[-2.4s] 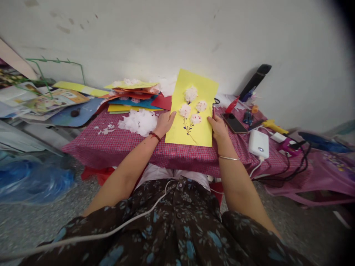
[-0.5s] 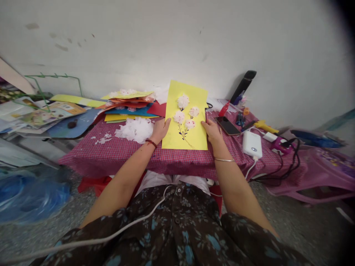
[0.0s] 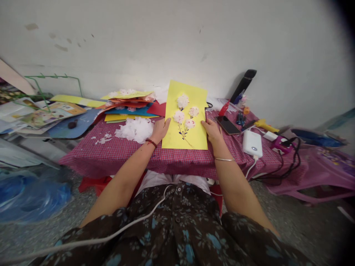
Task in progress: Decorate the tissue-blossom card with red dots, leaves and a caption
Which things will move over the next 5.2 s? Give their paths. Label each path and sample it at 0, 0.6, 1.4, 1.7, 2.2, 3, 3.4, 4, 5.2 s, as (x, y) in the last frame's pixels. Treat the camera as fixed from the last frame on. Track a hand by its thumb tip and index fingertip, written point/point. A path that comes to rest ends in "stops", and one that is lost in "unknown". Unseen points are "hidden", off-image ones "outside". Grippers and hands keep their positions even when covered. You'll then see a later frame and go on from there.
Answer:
yellow card with tissue blossoms: (185, 116) (186, 116) (185, 115) (184, 114) (184, 115) (189, 109) (183, 113) stops
left hand: (170, 118)/(168, 126) (170, 118)/(168, 126) (169, 118)/(169, 124) (169, 117)/(166, 124) (164, 112)/(167, 120) (164, 112)/(168, 122) (165, 113)/(167, 121) stops

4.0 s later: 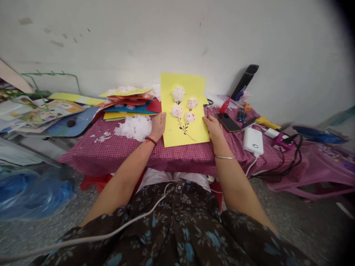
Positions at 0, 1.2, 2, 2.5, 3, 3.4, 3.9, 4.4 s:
yellow card with tissue blossoms: (184, 110) (183, 109) (185, 109) (195, 102) (188, 108) (182, 120) (184, 125) (184, 129)
thin pen: (207, 112) (206, 113) (210, 113) (218, 111) (213, 112) (211, 113) stops
left hand: (167, 111)/(163, 121) (167, 112)/(163, 121) (167, 114)/(167, 120) (162, 111)/(163, 110) (159, 107)/(169, 114) (168, 114)/(171, 115) (170, 115)/(172, 116) (155, 109)/(165, 113)
right hand: (202, 118)/(203, 118) (200, 119)/(200, 119) (202, 117)/(201, 117) (209, 114)/(207, 114) (204, 117)/(204, 116) unknown

